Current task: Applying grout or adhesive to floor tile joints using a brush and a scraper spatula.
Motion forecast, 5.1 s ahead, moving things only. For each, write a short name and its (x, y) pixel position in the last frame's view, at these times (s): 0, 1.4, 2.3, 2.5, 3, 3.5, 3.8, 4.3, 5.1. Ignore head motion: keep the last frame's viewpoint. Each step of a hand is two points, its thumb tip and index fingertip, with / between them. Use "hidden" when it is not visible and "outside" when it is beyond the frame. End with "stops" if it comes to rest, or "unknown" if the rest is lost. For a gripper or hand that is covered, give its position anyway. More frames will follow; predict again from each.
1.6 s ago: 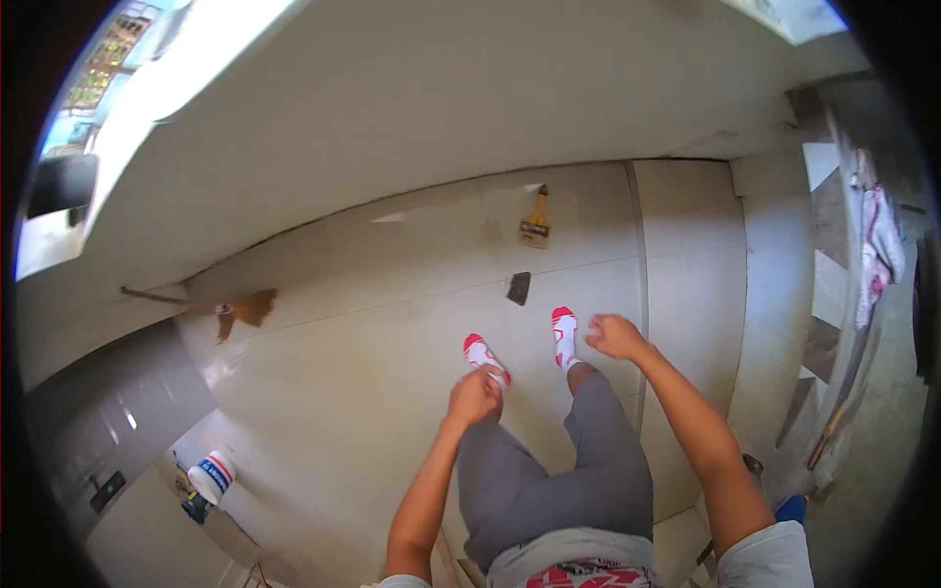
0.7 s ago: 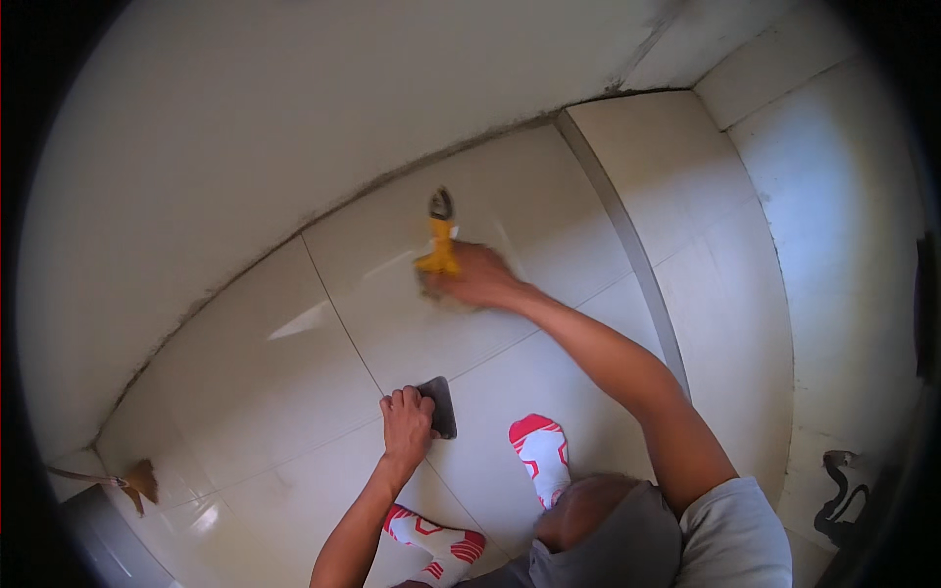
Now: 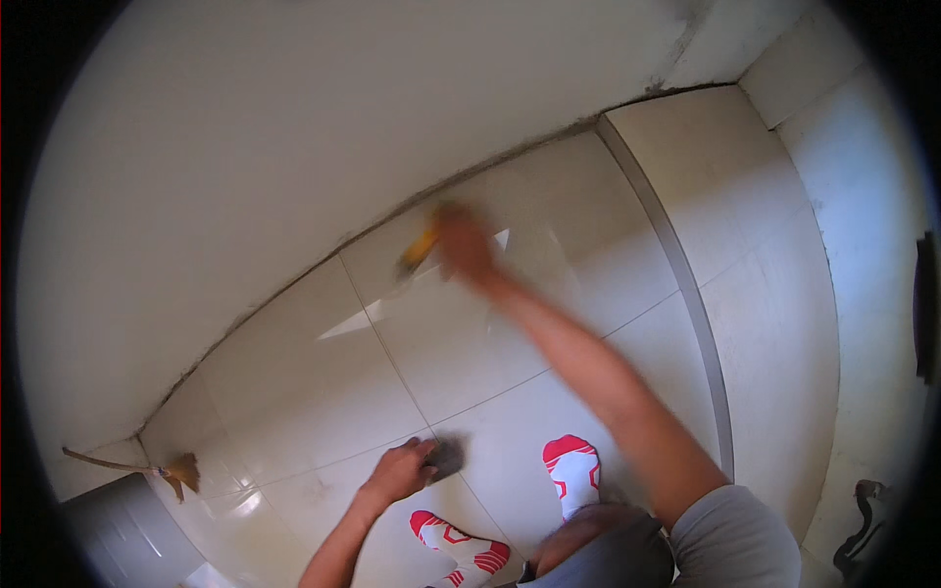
yellow-handled paint brush: (431, 237) (531, 230) (305, 330) (251, 375) (535, 183) (437, 325) (735, 277) (660, 244) (570, 175)
dark flat scraper spatula: (444, 457) (282, 573) outside (268, 583) outside (271, 574) (256, 536) (236, 464) (245, 491)
left hand: (433, 474)/(432, 452) (280, 577)/(273, 569) outside outside outside (278, 585)/(269, 568) (266, 552)/(256, 537) (244, 468)/(236, 459) (259, 497)/(247, 484)
right hand: (447, 233)/(443, 225) (516, 256)/(528, 247) (313, 321)/(316, 317) (270, 384)/(263, 368) (494, 198)/(508, 183) (411, 340)/(404, 319) (718, 282)/(728, 260) (666, 272)/(671, 273) (601, 192)/(589, 161)

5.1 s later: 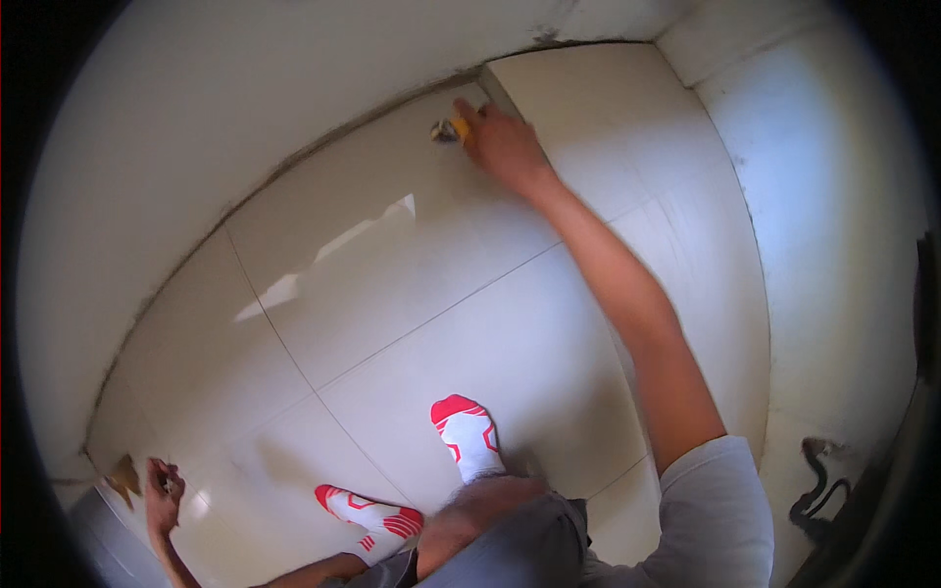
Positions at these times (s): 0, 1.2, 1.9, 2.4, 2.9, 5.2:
yellow-handled paint brush: (457, 128) (628, 360) (304, 384) (394, 350) (287, 290) (407, 491)
dark flat scraper spatula: (163, 479) (200, 528) (184, 500) (204, 548) (247, 566) (269, 533)
left hand: (180, 485)/(168, 473) (210, 528)/(195, 512) (195, 505)/(182, 491) (218, 554)/(199, 536) (257, 576)/(242, 559) (276, 544)/(258, 524)
right hand: (482, 140)/(468, 109) (617, 365)/(631, 331) (327, 384)/(306, 353) (400, 362)/(380, 317) (284, 321)/(265, 280) (405, 495)/(385, 468)

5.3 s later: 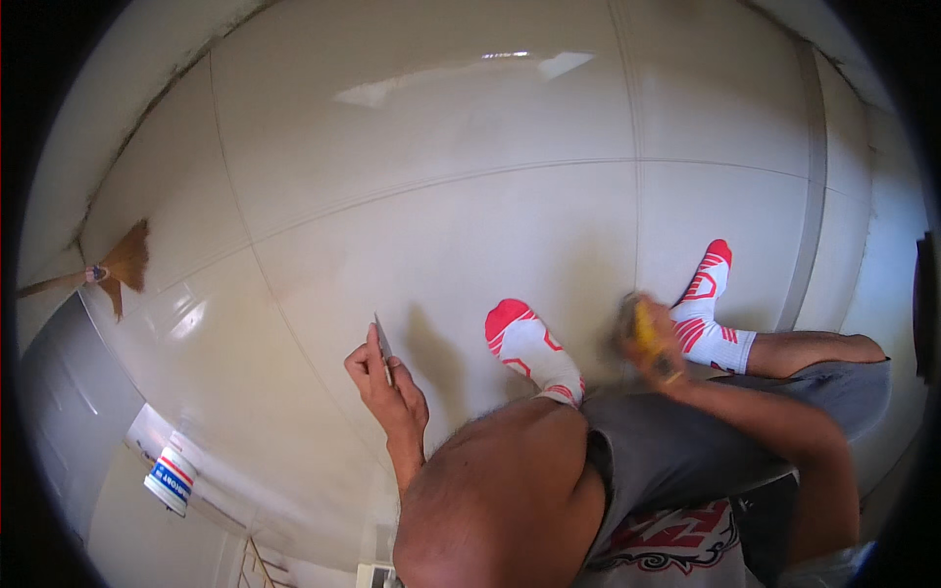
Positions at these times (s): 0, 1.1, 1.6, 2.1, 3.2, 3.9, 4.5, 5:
yellow-handled paint brush: (645, 331) (254, 210) (754, 47) (200, 135) (626, 91) (518, 139) (278, 294) (326, 308)
dark flat scraper spatula: (384, 347) (425, 334) (422, 346) (432, 343) (423, 346) (419, 350) (422, 346) (427, 351)
left hand: (386, 375)/(370, 340) (448, 346)/(427, 320) (448, 339)/(424, 325) (456, 340)/(431, 325) (452, 339)/(428, 327) (457, 335)/(432, 321) (454, 334)/(429, 321) (460, 335)/(438, 323)
right hand: (620, 331)/(626, 289) (289, 216)/(284, 189) (736, 49)/(751, 55) (227, 134)/(223, 125) (573, 129)/(567, 112) (488, 166)/(483, 137) (321, 300)/(290, 265) (348, 317)/(330, 286)

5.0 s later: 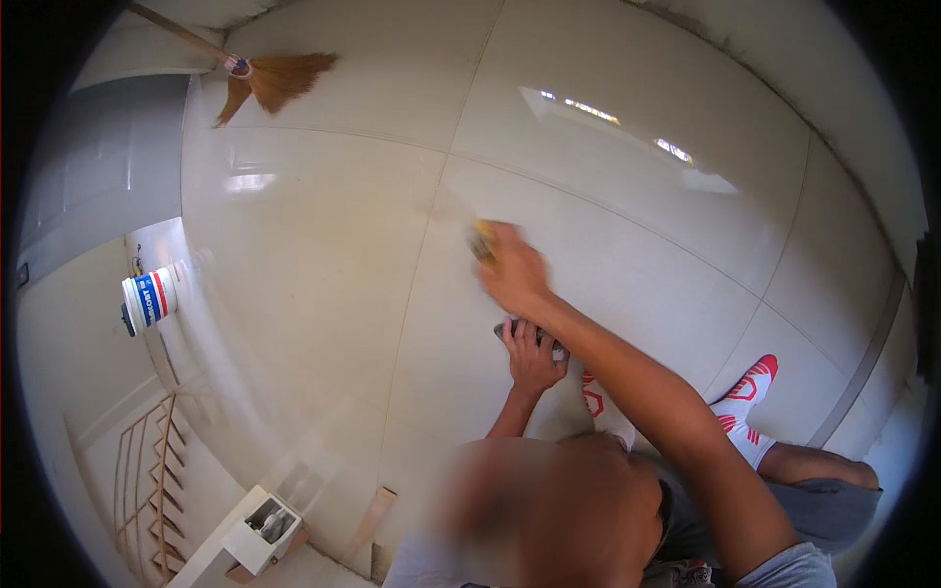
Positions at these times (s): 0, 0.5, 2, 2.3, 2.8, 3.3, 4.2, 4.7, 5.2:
yellow-handled paint brush: (484, 243) (740, 214) outside (835, 110) (843, 161) (502, 5) (618, 16) outside (624, 53)
dark flat scraper spatula: (529, 337) (566, 354) (421, 390) (455, 339) (364, 347) (338, 425) (397, 474) (374, 448) (381, 469)
left hand: (564, 341)/(557, 319) (578, 355)/(578, 333) (431, 391)/(418, 368) (458, 343)/(450, 315) (364, 365)/(354, 339) (355, 418)/(341, 395) (405, 470)/(391, 455) (382, 449)/(370, 431) (390, 468)/(378, 451)
right hand: (498, 264)/(500, 228) (722, 226)/(724, 205) outside (828, 105)/(813, 79) (820, 136)/(820, 142) outside (608, 30)/outside (563, 13)/outside (614, 62)/(603, 39)

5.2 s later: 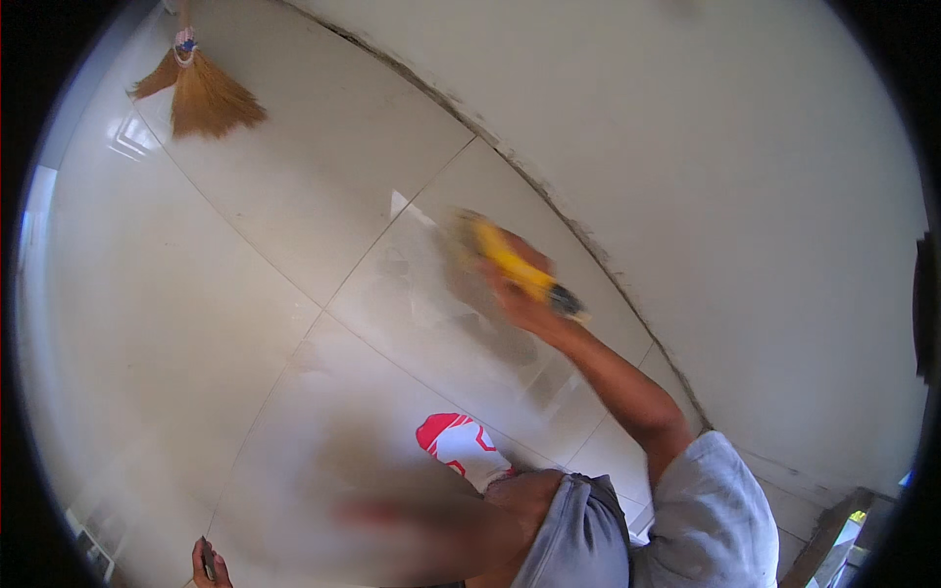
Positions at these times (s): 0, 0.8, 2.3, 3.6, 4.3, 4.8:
yellow-handled paint brush: (507, 260) (290, 214) (454, 102) (316, 334) (201, 370) (262, 383)
dark flat scraper spatula: (207, 559) (195, 552) outside outside outside (216, 581)
left hand: (215, 559)/(201, 540) (204, 550)/(188, 532) outside/(224, 579) outside outside (224, 576)/(206, 558)
right hand: (493, 266)/(497, 236) (292, 229)/(304, 205) (433, 124)/(447, 114) (330, 320)/(326, 306) (223, 366)/(223, 357) (278, 383)/(268, 374)

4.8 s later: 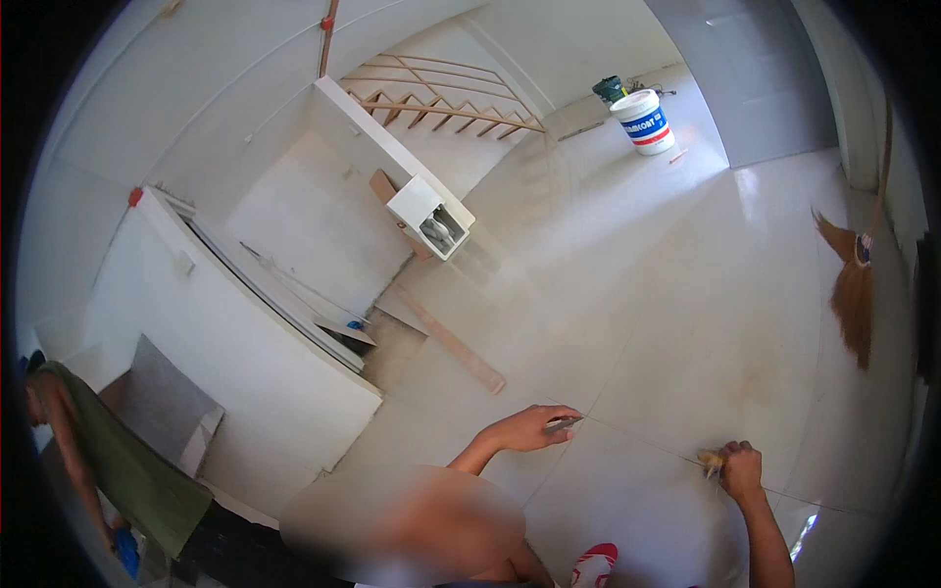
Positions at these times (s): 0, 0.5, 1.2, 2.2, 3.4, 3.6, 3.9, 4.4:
yellow-handled paint brush: (713, 462) (791, 491) (868, 451) (821, 384) hidden (904, 360) hidden (821, 315)
dark flat scraper spatula: (562, 423) (580, 446) (583, 435) (539, 412) (471, 453) (464, 456) (460, 462) (487, 443)
left hand: (575, 435)/(580, 417) (585, 456)/(592, 439) (586, 442)/(594, 425) (537, 421)/(544, 405) (445, 470)/(456, 466) (459, 464)/(472, 456) (468, 465)/(467, 458) (496, 440)/(497, 432)
right hand: (715, 476)/(721, 465) (775, 504)/(787, 491) (859, 460)/(864, 451) (821, 389)/(822, 378) unknown

